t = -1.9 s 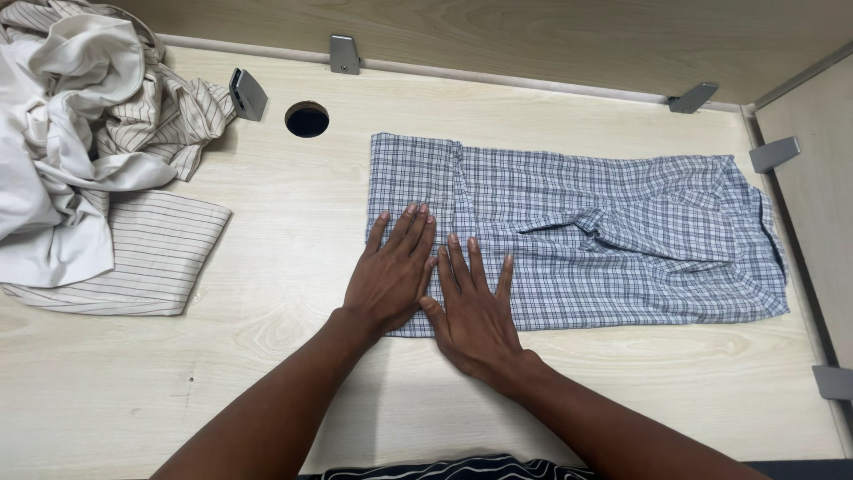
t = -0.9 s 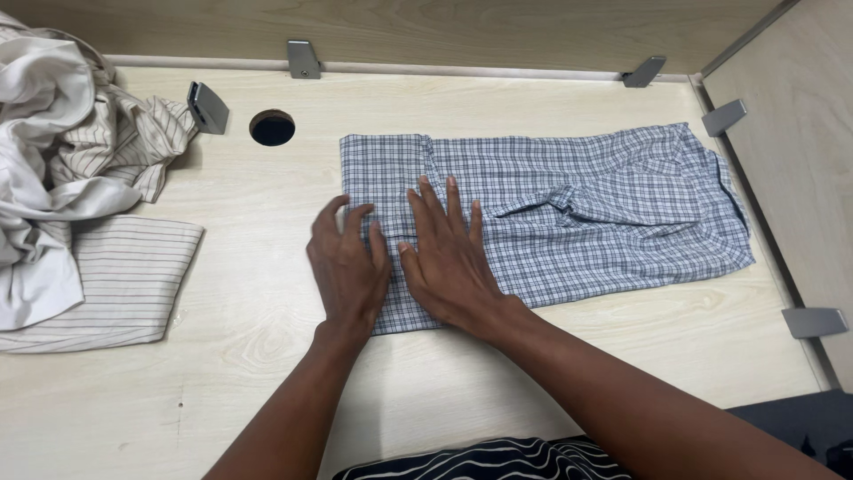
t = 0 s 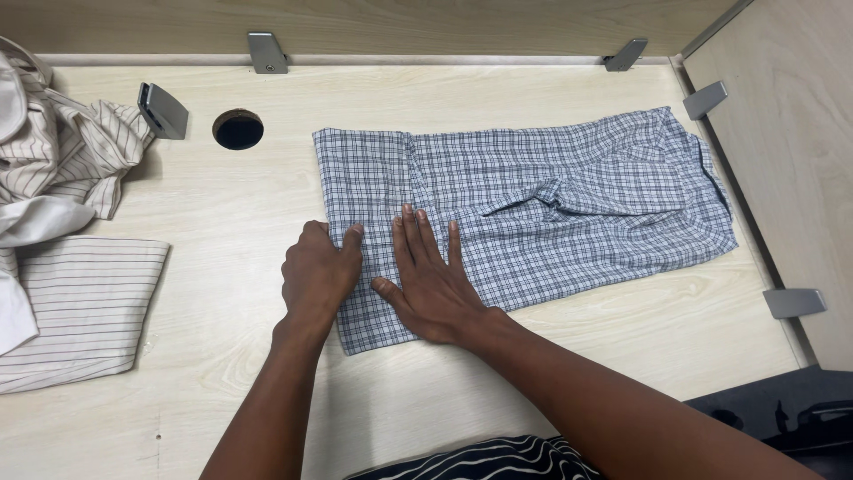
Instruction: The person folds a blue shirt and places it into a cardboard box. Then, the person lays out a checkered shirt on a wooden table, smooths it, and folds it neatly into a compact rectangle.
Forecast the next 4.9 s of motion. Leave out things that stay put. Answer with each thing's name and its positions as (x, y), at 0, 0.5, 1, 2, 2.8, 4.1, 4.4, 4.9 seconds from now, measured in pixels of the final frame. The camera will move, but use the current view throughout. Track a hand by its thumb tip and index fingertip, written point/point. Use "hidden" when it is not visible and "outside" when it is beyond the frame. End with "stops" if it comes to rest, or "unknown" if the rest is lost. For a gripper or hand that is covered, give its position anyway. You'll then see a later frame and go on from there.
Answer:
blue checkered shirt: (525, 223) (497, 230) (475, 245) (494, 246) stops
left hand: (358, 230)/(329, 244) (318, 223)/(297, 228) (346, 210)/(323, 199) (391, 246)/(380, 235) (400, 240)/(384, 195) (388, 204)/(359, 170) (380, 199)/(334, 166) (387, 208)/(371, 171)
right hand: (374, 280)/(399, 221) (340, 278)/(360, 226) (364, 240)/(335, 252) (469, 276)/(473, 279) (414, 243)/(427, 197) (396, 204)/(416, 164) (395, 198)/(424, 158) (383, 209)/(386, 166)

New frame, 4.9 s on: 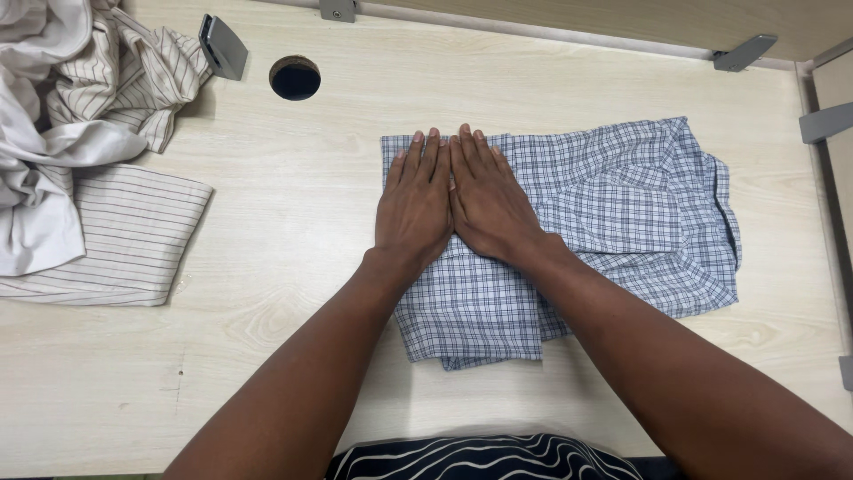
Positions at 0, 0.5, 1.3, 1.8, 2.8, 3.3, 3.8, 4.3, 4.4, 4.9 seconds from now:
left hand: (452, 184)/(442, 140) (441, 185)/(380, 145) (448, 280)/(402, 238) (442, 278)/(394, 239) (430, 312)/(382, 262) (422, 314)/(372, 267) (394, 305)/(356, 262) (450, 268)/(423, 219) (449, 268)/(420, 219) (451, 210)/(436, 171)
right hand: (448, 185)/(459, 137) (463, 189)/(520, 146) (463, 284)/(494, 233) (463, 308)/(493, 253) (457, 326)/(516, 260) (517, 315)/(557, 264) (551, 307)/(589, 259) (462, 265)/(487, 214) (461, 265)/(485, 215) (469, 209)/(479, 170)

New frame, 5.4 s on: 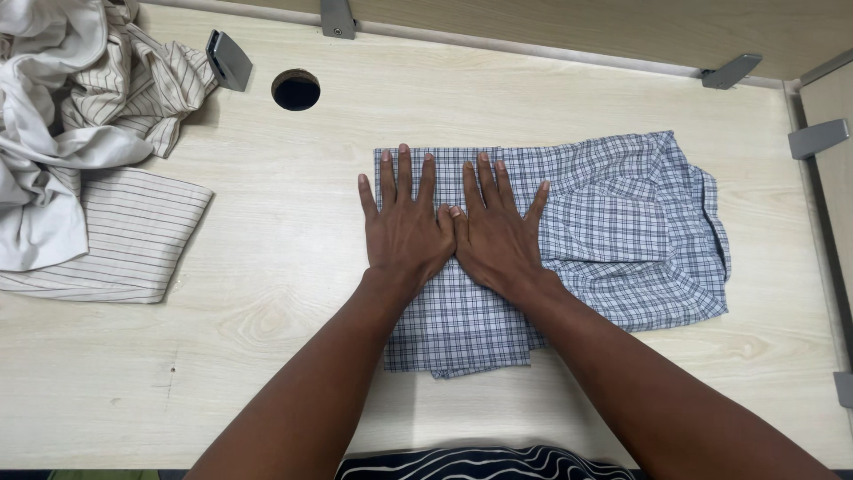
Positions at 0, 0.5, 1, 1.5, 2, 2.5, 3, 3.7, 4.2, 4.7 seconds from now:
blue checkered shirt: (552, 247) (552, 247) (552, 247) (570, 260) (580, 265) (586, 272) (584, 266) (606, 257) (610, 243) (619, 240)
left hand: (447, 208)/(423, 160) (440, 209)/(394, 156) (415, 253)/(369, 242) (419, 246)/(393, 264) (429, 239)/(401, 238) (487, 245)/(444, 231) (555, 236)/(500, 209) (668, 217)/(606, 198) (618, 242)/(609, 193) (594, 262)/(571, 210)
right hand: (454, 211)/(471, 167) (452, 217)/(479, 167) (483, 269)/(500, 224) (475, 272)/(507, 220) (493, 260)/(513, 213) (510, 244)/(504, 215) (530, 240)/(495, 248) (664, 238)/(622, 252) (663, 245)/(658, 239) (653, 238)/(670, 236)

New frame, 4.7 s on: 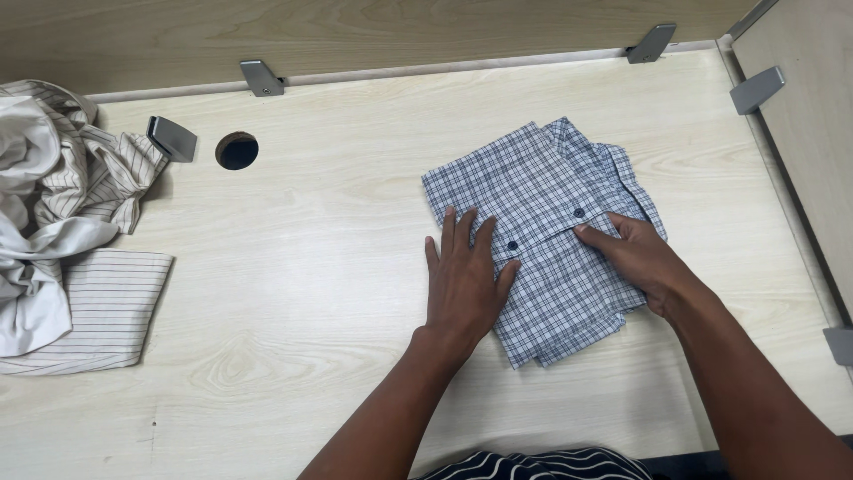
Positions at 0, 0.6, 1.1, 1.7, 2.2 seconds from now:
blue checkered shirt: (544, 240) (543, 241) (490, 262) (502, 258) (509, 256)
left hand: (517, 267)/(487, 221) (490, 238)/(434, 224) (415, 244)/(425, 255) (442, 254)/(409, 253) (449, 259)/(389, 246)
right hand: (576, 232)/(607, 224) (574, 213)/(592, 225) (535, 226)/(523, 240) (551, 211)/(550, 215) (568, 206)/(579, 197)

